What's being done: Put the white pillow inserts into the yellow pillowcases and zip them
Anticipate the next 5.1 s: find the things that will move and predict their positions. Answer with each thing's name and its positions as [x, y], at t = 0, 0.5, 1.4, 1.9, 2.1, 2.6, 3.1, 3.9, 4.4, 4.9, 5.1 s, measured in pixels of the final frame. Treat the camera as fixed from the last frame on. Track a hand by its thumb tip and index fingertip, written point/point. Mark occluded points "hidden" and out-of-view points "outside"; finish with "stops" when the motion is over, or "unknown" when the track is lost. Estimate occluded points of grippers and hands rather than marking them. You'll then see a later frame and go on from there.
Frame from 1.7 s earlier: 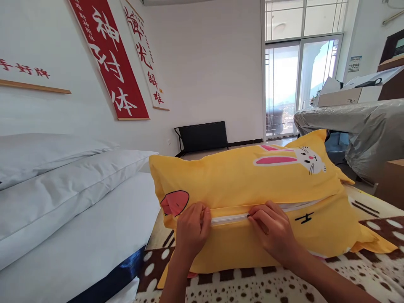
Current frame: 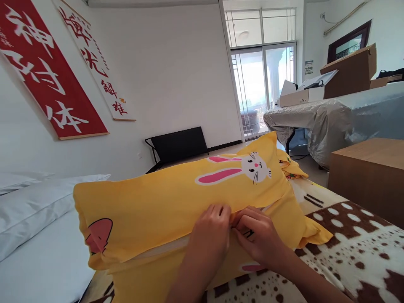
pillow in yellow rabbit pillowcase: [193, 226] [193, 223] [186, 224] [186, 222] stops
left hand: [223, 220]/[229, 227] [222, 209]/[225, 214] [237, 211]/[231, 222] stops
right hand: [237, 230]/[241, 237] [244, 210]/[246, 216] [270, 202]/[274, 208] [275, 199]/[280, 204] [276, 198]/[280, 204] [279, 196]/[283, 201] [282, 194]/[286, 200] [275, 199]/[279, 201] [271, 196]/[274, 196] [272, 194]/[273, 196] [275, 194]/[274, 196]

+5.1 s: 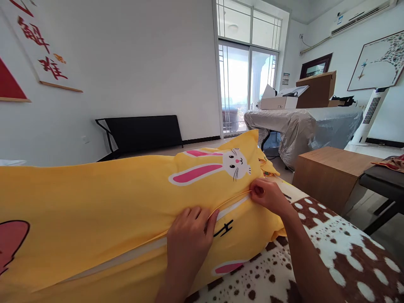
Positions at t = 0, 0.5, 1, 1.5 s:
left hand: [214, 213]/[205, 227] [214, 212]/[206, 226] [210, 214]/[204, 229] [207, 224]/[209, 236]

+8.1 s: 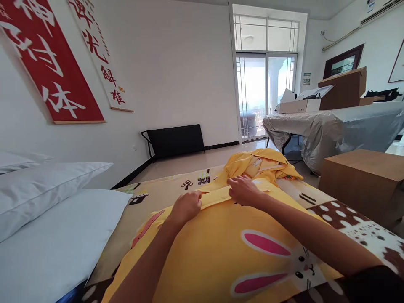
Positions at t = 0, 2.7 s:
left hand: [196, 202]/[199, 203] [212, 204]/[213, 207]
right hand: [231, 189]/[230, 188] [222, 202]/[222, 203]

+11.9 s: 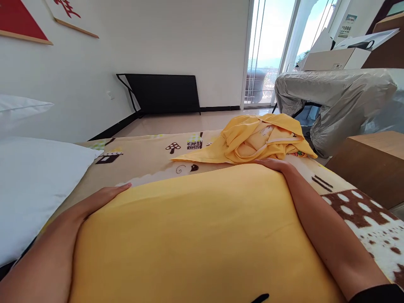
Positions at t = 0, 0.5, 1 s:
right hand: [257, 161]/[258, 166] [270, 161]/[272, 161] [277, 154]/[279, 152]

